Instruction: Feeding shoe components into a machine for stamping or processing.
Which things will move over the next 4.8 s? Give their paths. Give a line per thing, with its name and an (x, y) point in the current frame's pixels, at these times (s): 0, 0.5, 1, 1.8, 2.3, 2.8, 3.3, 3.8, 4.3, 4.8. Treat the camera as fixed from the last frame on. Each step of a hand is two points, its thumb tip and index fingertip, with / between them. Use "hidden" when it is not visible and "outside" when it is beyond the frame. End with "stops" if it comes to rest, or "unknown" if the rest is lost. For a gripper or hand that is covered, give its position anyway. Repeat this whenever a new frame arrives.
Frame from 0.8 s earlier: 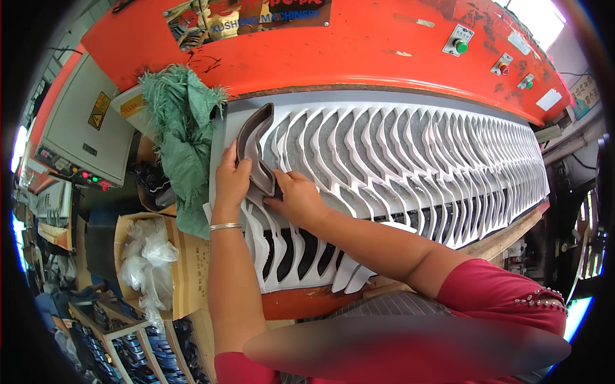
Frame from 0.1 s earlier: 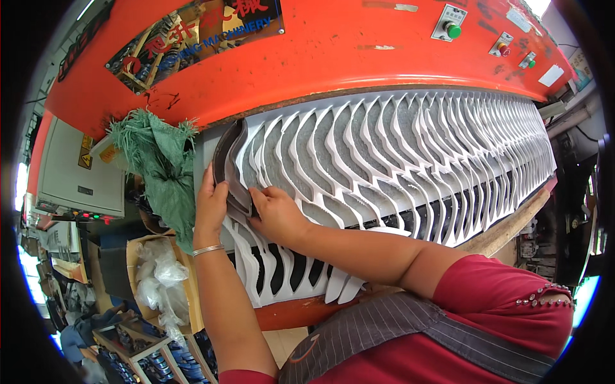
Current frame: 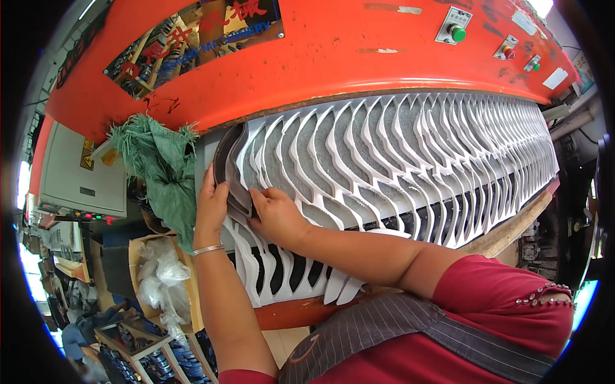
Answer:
curved metal cutting die: (232, 171) (229, 171) hidden hidden hidden (239, 178) (220, 205) stops
left hand: (223, 184)/(217, 161) (223, 178)/(218, 155) (282, 143)/(281, 136) (425, 212)/(414, 214) (407, 250)/(403, 245) (212, 225)/(213, 219) (212, 226)/(208, 214) (212, 212)/(208, 194) (211, 214)/(205, 195) (202, 204)/(197, 188)
right hand: (254, 222)/(252, 192) (252, 215)/(251, 186) (422, 133)/(450, 96) (556, 67)/(548, 62) (274, 153)/(270, 107) (250, 214)/(252, 190) (233, 251)/(225, 232) (255, 252)/(250, 219) (253, 255)/(248, 224) (247, 253)/(240, 216)

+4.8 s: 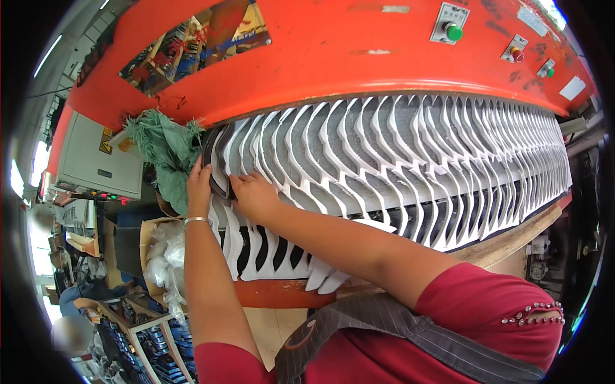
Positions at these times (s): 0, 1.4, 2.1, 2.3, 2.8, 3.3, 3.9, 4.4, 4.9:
curved metal cutting die: (217, 163) hidden (218, 147) (221, 164) (323, 307) (443, 271) (465, 238) (462, 231) (461, 232)
stack of white curved cut pieces: (329, 275) (329, 275) (329, 275) (329, 275) hidden hidden (374, 278) (346, 252) (364, 273)
left hand: (203, 166)/(200, 155) (396, 231)/(390, 228) (357, 303)/(364, 296) (304, 315)/(311, 301) (313, 335)/(287, 282) (465, 272)/(457, 251) (402, 291)/(391, 257) (351, 282)/(335, 232) (352, 295)/(353, 270)
right hand: (234, 205)/(231, 172) (555, 42)/(555, 37) (214, 188)/(223, 166) (231, 197)/(239, 179) (331, 308)/(315, 294) (444, 275)/(436, 268) (482, 240)/(479, 232) (480, 224)/(482, 218) (480, 224)/(482, 219)

